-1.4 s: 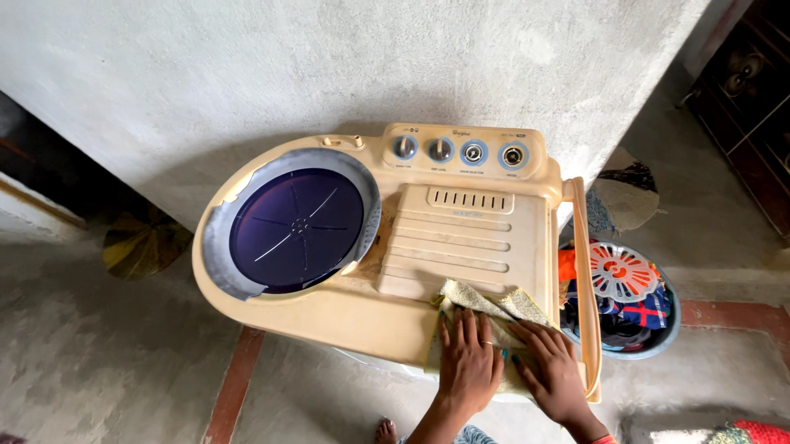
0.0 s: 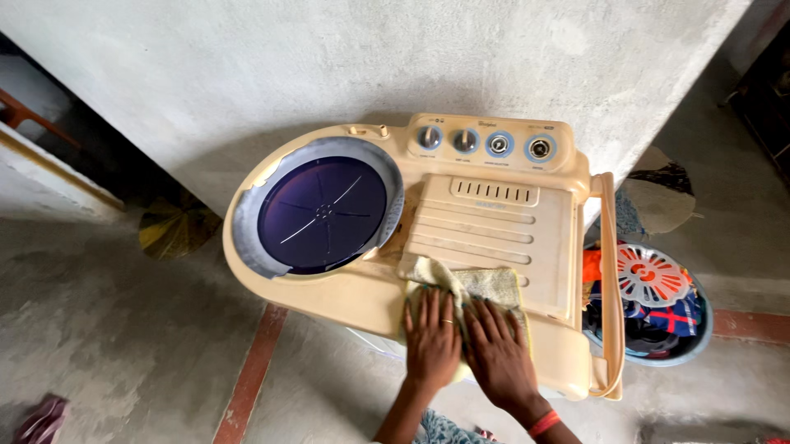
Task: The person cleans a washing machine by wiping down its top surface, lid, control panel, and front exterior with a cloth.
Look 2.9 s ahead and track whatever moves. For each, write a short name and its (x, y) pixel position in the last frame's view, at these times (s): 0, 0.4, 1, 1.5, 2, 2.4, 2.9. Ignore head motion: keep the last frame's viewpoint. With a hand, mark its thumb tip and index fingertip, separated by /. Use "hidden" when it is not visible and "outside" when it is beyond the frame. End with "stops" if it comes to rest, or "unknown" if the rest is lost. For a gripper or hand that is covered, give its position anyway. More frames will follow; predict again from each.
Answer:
pale yellow cleaning cloth: (467, 311) (471, 314) (384, 294) (332, 278) (305, 270) (302, 265) (308, 259)
left hand: (460, 327)/(446, 295) (465, 347)/(452, 309) (377, 324)/(362, 292) (329, 297)/(300, 273) (296, 281)/(276, 261) (288, 262)/(269, 246) (301, 271)/(277, 250)
right hand: (464, 345)/(469, 305) (470, 366)/(468, 320) (379, 354)/(375, 302) (333, 326)/(329, 282) (302, 302)/(300, 268) (291, 281)/(293, 256) (303, 290)/(310, 262)

